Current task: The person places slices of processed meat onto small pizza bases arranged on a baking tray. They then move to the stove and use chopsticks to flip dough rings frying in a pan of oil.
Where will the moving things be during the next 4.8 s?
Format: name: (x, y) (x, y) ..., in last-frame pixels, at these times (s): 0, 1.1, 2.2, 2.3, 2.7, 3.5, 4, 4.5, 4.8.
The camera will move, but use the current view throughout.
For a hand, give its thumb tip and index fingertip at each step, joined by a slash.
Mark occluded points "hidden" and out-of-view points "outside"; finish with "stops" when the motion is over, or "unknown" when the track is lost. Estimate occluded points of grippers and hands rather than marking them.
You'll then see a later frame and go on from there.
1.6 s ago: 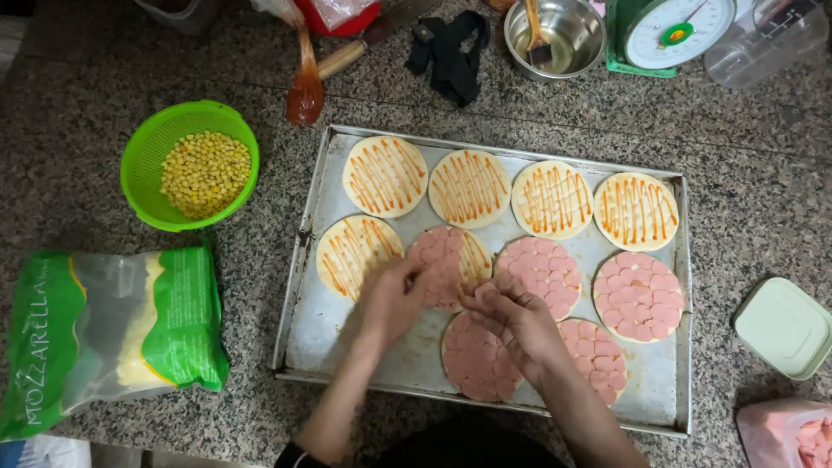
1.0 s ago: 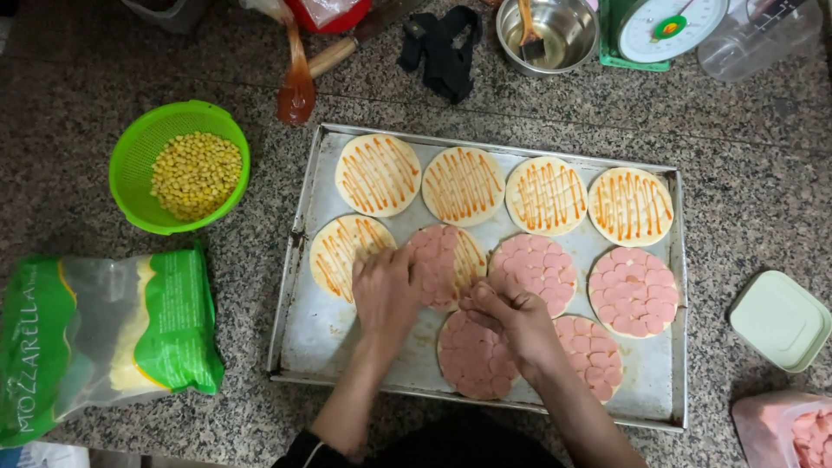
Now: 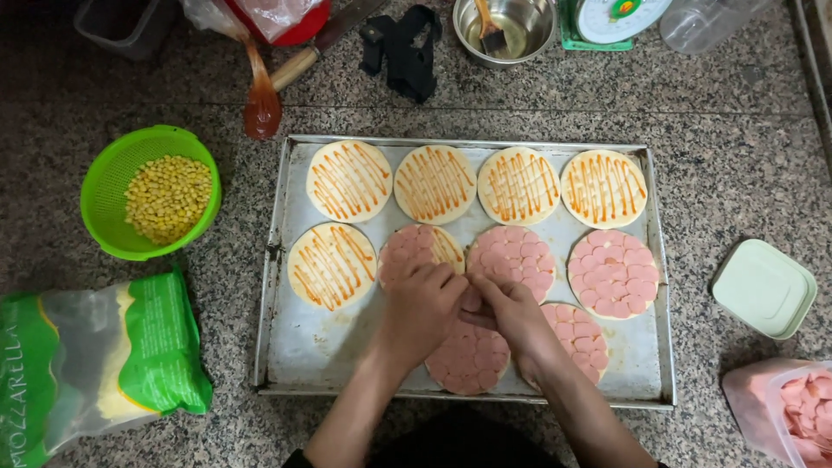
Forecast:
handful of pink meat slices: (471, 298) (492, 278) (492, 282) (492, 283) (487, 285) (492, 275) (491, 277) stops
left hand: (465, 289)/(462, 291) (440, 232)/(427, 239) (457, 250)/(448, 257) (460, 253)/(450, 264) (451, 241)/(439, 247) (489, 276)/(484, 268) (488, 288)/(485, 278) (476, 283)/(474, 283) (485, 288)/(481, 285)
right hand: (469, 273)/(459, 285) (488, 274)/(484, 264) (491, 278)/(482, 261) (492, 282)/(483, 262) (486, 278)/(481, 267) (500, 254)/(480, 274) (505, 254)/(479, 267) (495, 263)/(477, 276) (500, 261)/(479, 268)

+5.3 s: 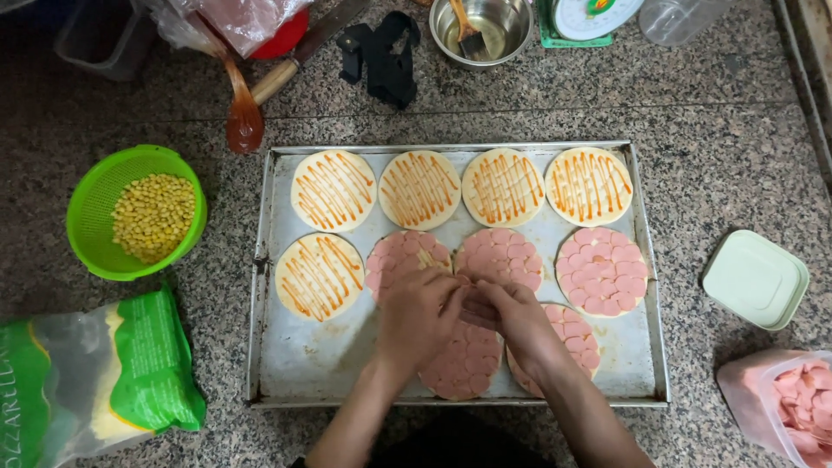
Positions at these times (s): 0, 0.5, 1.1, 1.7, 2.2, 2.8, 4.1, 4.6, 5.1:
left hand: (466, 288)/(463, 291) (460, 289)/(462, 290) (449, 268)/(441, 273) (442, 261)/(429, 263) (469, 285)/(468, 274) (468, 287)/(462, 292) (460, 292)/(453, 302) (445, 284)/(435, 294) (439, 282)/(428, 289)
right hand: (473, 276)/(460, 274) (464, 286)/(465, 292) (482, 285)/(481, 273) (486, 276)/(480, 283) (480, 278)/(470, 294) (472, 283)/(463, 293) (471, 288)/(463, 293) (480, 286)/(479, 286) (480, 284)/(478, 283)

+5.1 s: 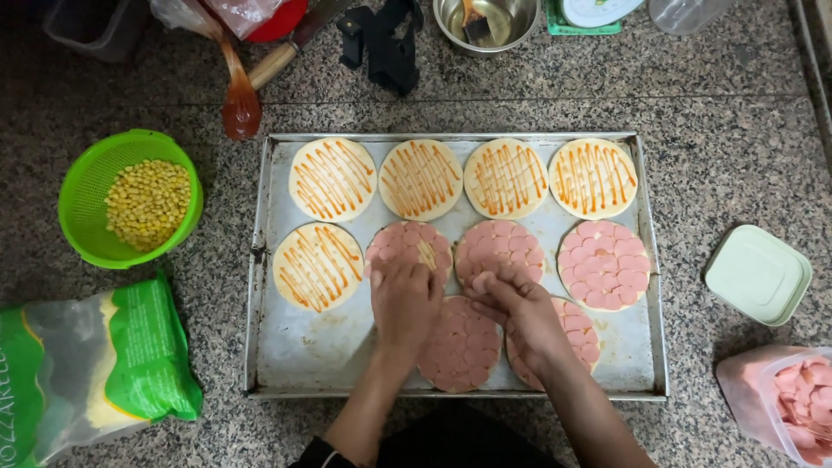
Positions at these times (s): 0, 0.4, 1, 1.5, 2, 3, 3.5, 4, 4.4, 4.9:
left hand: (442, 274)/(431, 280) (442, 273)/(429, 281) (466, 292)/(462, 294) (436, 288)/(428, 292) (431, 289)/(419, 292) (412, 259)/(406, 258) (421, 235)/(417, 233) (407, 237)/(405, 243) (470, 277)/(461, 274) (593, 337)/(583, 339)
right hand: (484, 276)/(482, 275) (486, 276)/(483, 281) (480, 280)/(476, 286) (490, 277)/(480, 280) (484, 279)/(481, 284) (458, 285)/(453, 279) (472, 281)/(460, 279) (477, 282)/(465, 278) (625, 312)/(615, 303) (791, 373)/(784, 374)

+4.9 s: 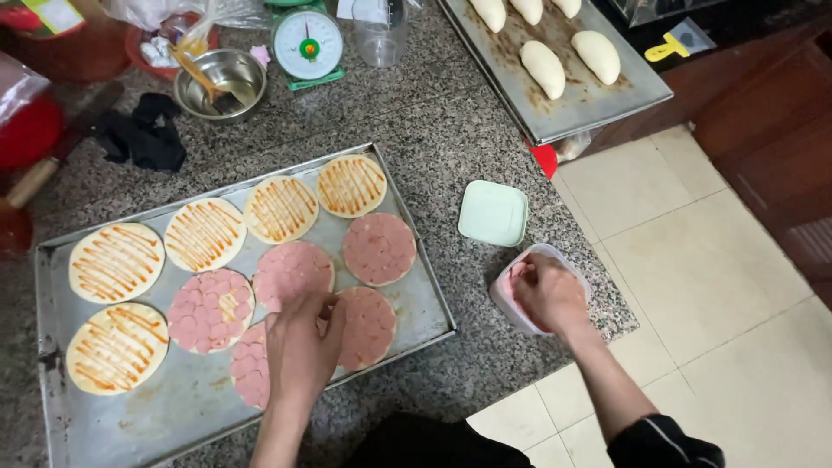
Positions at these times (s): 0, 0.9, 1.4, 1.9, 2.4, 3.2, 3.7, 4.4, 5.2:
small stack of pink meat slices: (525, 274) (398, 310) (255, 338) (245, 315) (254, 296) (262, 302) (231, 311) (218, 310) (215, 318)
left hand: (341, 306)/(339, 311) (373, 330)/(386, 304) (238, 336)/(244, 334) (231, 318)/(233, 319) (217, 293)/(221, 295) (220, 296)/(219, 301) (207, 319)/(206, 327) (221, 308)/(220, 320) (221, 324)/(218, 315)
right hand: (521, 275)/(524, 278) (401, 304)/(398, 313) (257, 326)/(251, 328) (241, 308)/(249, 318) (255, 292)/(265, 300) (264, 305)/(270, 305) (240, 320)/(242, 312) (241, 326)/(227, 309) (255, 320)/(252, 303)

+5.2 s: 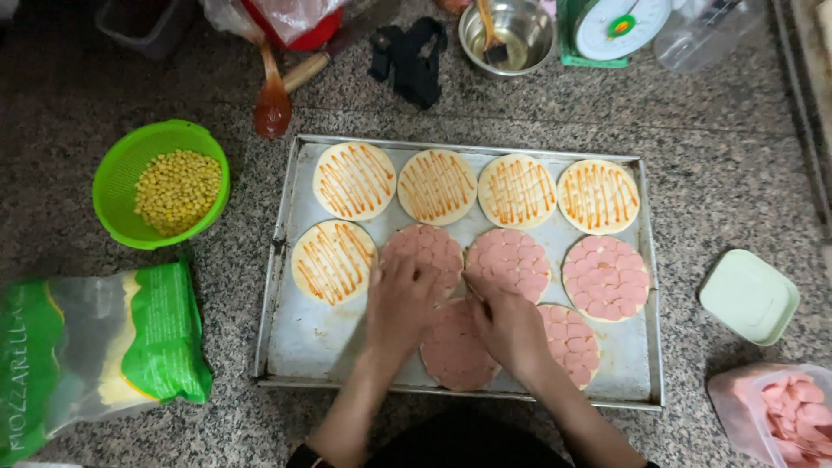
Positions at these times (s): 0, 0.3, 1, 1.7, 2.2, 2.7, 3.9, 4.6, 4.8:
left hand: (439, 285)/(437, 274) (396, 292)/(397, 276) outside/(626, 430) outside outside outside outside outside outside
right hand: (470, 297)/(465, 275) (496, 311)/(489, 291) (619, 357)/(563, 316) outside outside outside outside outside outside

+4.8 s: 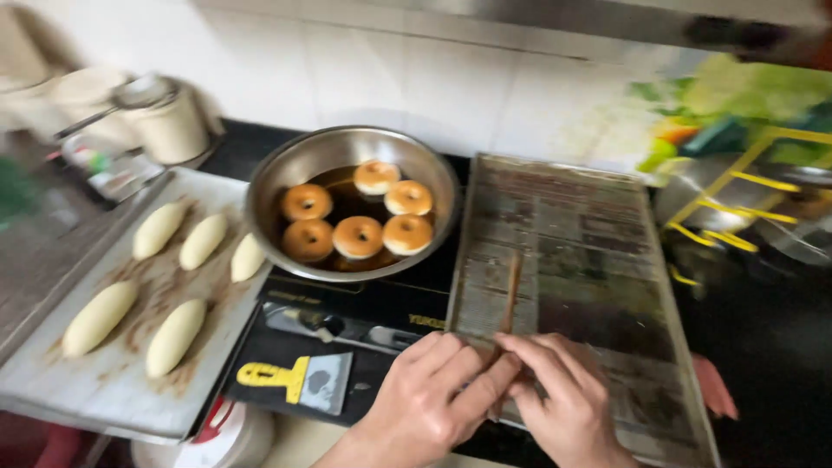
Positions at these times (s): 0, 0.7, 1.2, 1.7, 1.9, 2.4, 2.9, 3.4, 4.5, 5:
wooden chopstick: (508, 299) (279, 161) (303, 165) (320, 173) (316, 167) (312, 166) (322, 181) (353, 195) (339, 187) (281, 110)
wooden chopstick: (514, 299) (451, 161) (417, 153) (409, 153) (410, 152) (409, 150) (432, 162) (437, 178) (432, 174) hidden
fried dough ring: (376, 177) (376, 177) (376, 177) (365, 175) (363, 171) (360, 169) stops
fried dough ring: (408, 199) (408, 199) (408, 199) (408, 199) (408, 199) (408, 199) (408, 199) (398, 195) (369, 182) (313, 159)
left hand: (507, 387)/(515, 355) (248, 157)/(261, 158) (283, 156)/(295, 158) (301, 162)/(315, 164) (292, 153)/(306, 161) (284, 150)/(301, 156) (295, 168)/(310, 171) (332, 180)/(347, 183) (313, 170)/(327, 174) (249, 148)/(252, 133)
right hand: (517, 376)/(502, 343) (467, 153)/(460, 149) (422, 144)/(419, 144) (408, 140)/(409, 146) (410, 136)/(410, 145) (409, 134)/(409, 143) (438, 149)/(439, 155) (440, 167)/(441, 173) (438, 160)/(437, 166) (421, 162)/(412, 155)

